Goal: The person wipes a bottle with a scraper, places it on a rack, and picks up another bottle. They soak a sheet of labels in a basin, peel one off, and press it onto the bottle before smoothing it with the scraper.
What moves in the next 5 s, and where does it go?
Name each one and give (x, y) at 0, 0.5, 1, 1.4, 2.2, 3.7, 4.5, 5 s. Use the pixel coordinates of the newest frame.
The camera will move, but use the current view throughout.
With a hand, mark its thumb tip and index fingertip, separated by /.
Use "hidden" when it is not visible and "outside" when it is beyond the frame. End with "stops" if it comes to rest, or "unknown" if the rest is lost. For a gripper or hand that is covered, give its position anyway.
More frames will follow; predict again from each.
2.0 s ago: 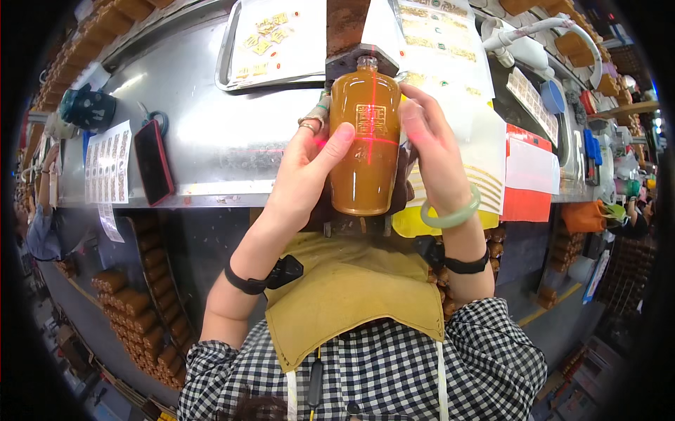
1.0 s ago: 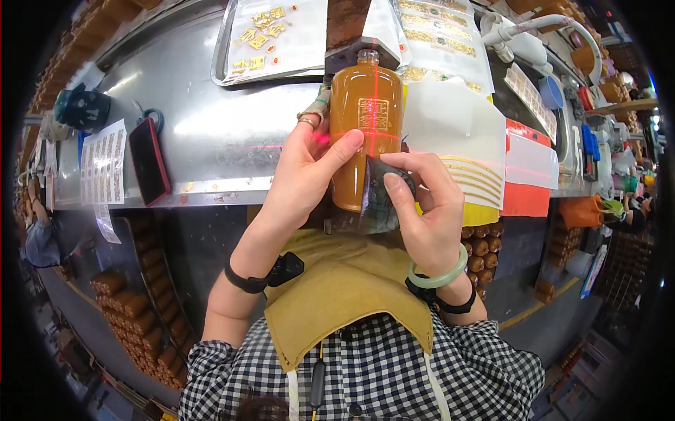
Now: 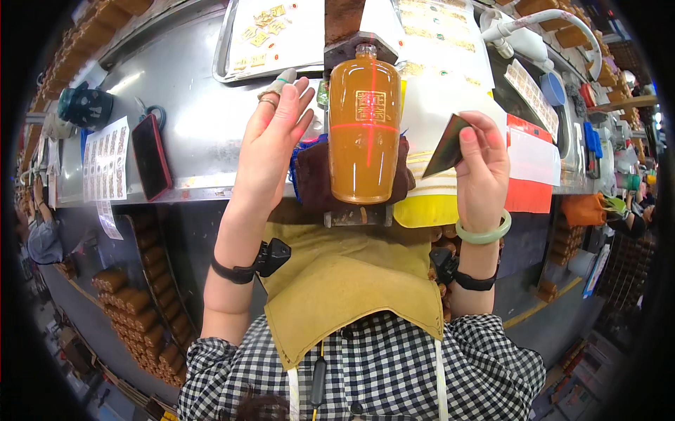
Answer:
brown ceramic bottle with gold emblem: (364, 128) (363, 129) (364, 129) (361, 126) (355, 120) (343, 117) (339, 114) (337, 112)
dark green scraper: (446, 147) (420, 135) (418, 133) (391, 97) (354, 141) (428, 56) (390, 99) (386, 86)
left hand: (286, 87)/(294, 77) (353, 104)/(327, 71) (358, 102)/(334, 66) (279, 81)/(325, 80) (264, 65)/(336, 100) (254, 57)/(326, 87) (321, 103)/(321, 81) (318, 102)/(316, 81)
right hand: (469, 127)/(463, 106) (379, 128)/(392, 124) (380, 128)/(393, 123) (413, 109)/(404, 84) (378, 138)/(363, 122) (430, 43)/(433, 26) (350, 102)/(371, 83) (350, 77)/(371, 73)

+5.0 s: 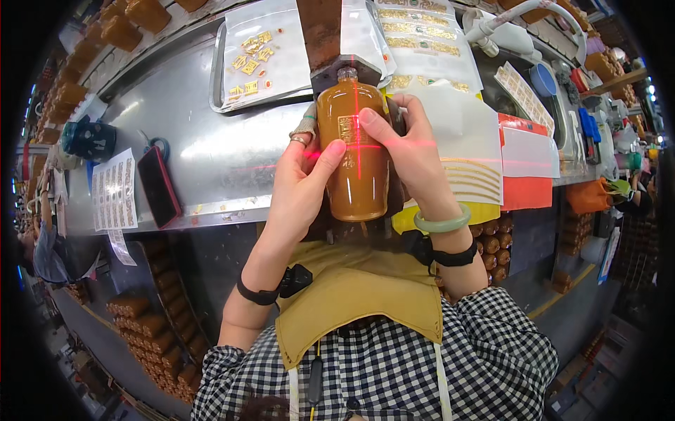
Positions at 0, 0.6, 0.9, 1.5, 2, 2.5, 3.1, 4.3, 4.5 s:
brown ceramic bottle with gold emblem: (354, 148) (442, 185) (500, 289) (502, 336) (457, 362) (452, 351) (452, 349) (471, 361) (471, 361)
dark green scraper: (399, 120) (449, 128) (498, 220) hidden hidden hidden hidden hidden hidden
left hand: (338, 143)/(331, 118) (364, 133)/(358, 122) (402, 251)/(395, 180) (466, 250)/(511, 226) (399, 160)/(398, 146) unknown
right hand: (365, 116)/(382, 106) (430, 112)/(418, 116) (481, 229)/(495, 214) (491, 343)/(490, 341) (452, 369)/(451, 371) (450, 354)/(448, 356) (444, 345)/(443, 346) (423, 226)/(417, 237) (418, 212)/(413, 211)

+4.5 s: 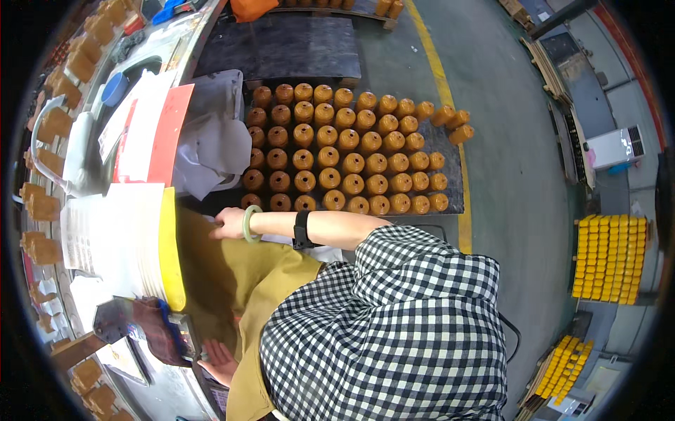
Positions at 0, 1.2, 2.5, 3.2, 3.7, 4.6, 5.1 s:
plain brown ceramic bottle: hidden hidden (142, 398) (144, 312) (125, 301) (122, 285) (117, 304)
left hand: (194, 360)/(205, 344) (90, 365)/(84, 370) (121, 332)/(120, 320) (129, 318)/(133, 308) (111, 308)/(117, 296) (114, 279)/(104, 298) (106, 298)/(104, 316)
right hand: (208, 237)/(220, 229) (116, 193)/(109, 191) (144, 339)/(123, 330) (177, 324)/(115, 287) (160, 316)/(106, 281) (306, 169)/(309, 164) (346, 166)/(353, 165)

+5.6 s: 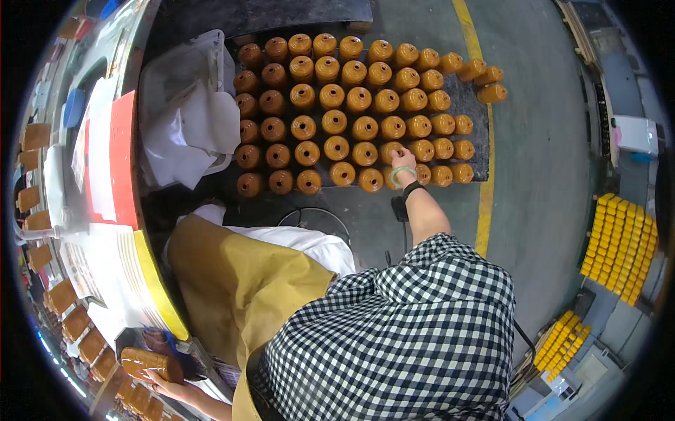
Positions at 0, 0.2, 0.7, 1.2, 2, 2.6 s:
plain brown ceramic bottle: (152, 365) (151, 366) (152, 360) (161, 342) (171, 363) (172, 367)
thin gold decal strip: hidden hidden hidden hidden (168, 296) (199, 382)
left hand: (142, 367)/(142, 370) (141, 366)/(141, 368) (145, 362)/(144, 363) (165, 352)/(157, 352) (201, 363)/(179, 375) (201, 366)/(180, 377)
right hand: (394, 151)/(401, 149) (423, 144)/(434, 145) (428, 149)/(434, 149) (211, 206)/(204, 202) (162, 292)/(158, 285) (189, 392)/(188, 389)

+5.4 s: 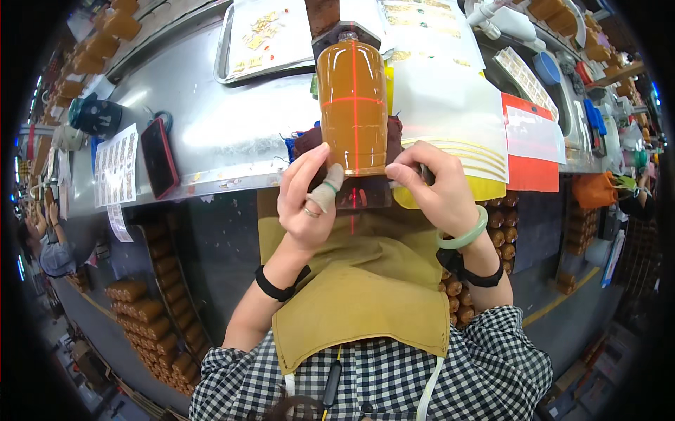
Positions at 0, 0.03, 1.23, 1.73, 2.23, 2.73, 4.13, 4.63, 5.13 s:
dark green scraper: (424, 174) (424, 173) (416, 165) (407, 169) (424, 170) (417, 165) (412, 164) (409, 165) (417, 156)
thin gold decal strip: (364, 171) (364, 170) (358, 165) (345, 171) (360, 166) (362, 166) (355, 167) stops
left hand: (337, 168)/(333, 165) (338, 169)/(334, 165) (330, 171)/(330, 157) (322, 170)/(311, 148) (334, 164)/(327, 150) (341, 165)/(339, 158) (328, 166)/(319, 150) (327, 167)/(315, 148) (326, 163)/(327, 149)
right hand: (392, 171)/(398, 169) (393, 171)/(398, 170) (382, 163)/(389, 161) (367, 175)/(372, 173) (391, 170)/(397, 168) (384, 165)/(389, 162) (378, 164)/(383, 162) (373, 166)/(381, 162) (380, 155)/(387, 152)

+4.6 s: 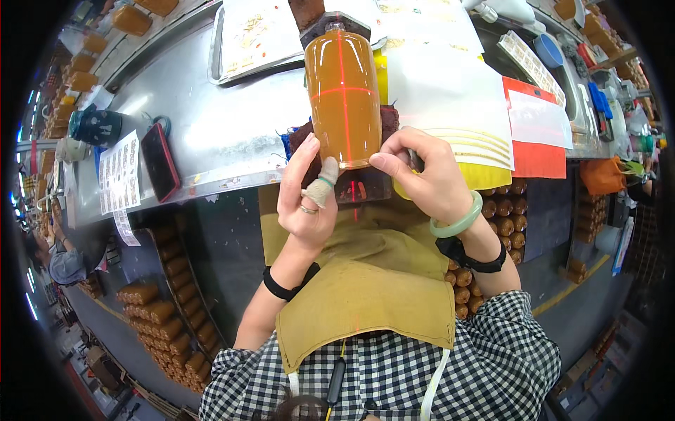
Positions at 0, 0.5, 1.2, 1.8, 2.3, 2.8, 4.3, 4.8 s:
dark green scraper: (415, 160) (422, 151) (410, 155) (409, 156) (422, 172) (380, 182) (495, 45) hidden
wide ornate gold label: (425, 43) (425, 43) (425, 43) (425, 43) (425, 43) (425, 43) (425, 43) (449, 37)
left hand: (331, 166)/(317, 147) (330, 161)/(329, 147) (331, 164)/(318, 146) (329, 165)/(317, 147) (363, 175)/(326, 145) (351, 170)/(326, 128) (350, 164)/(310, 103) (346, 168)/(298, 110)
right hand: (377, 162)/(386, 158) (385, 151)/(392, 147) (372, 156)/(377, 150) (373, 160)/(376, 150) (444, 131)/(407, 132) (387, 163)/(389, 151) (483, 23)/(474, 25) (471, 52)/(477, 49)

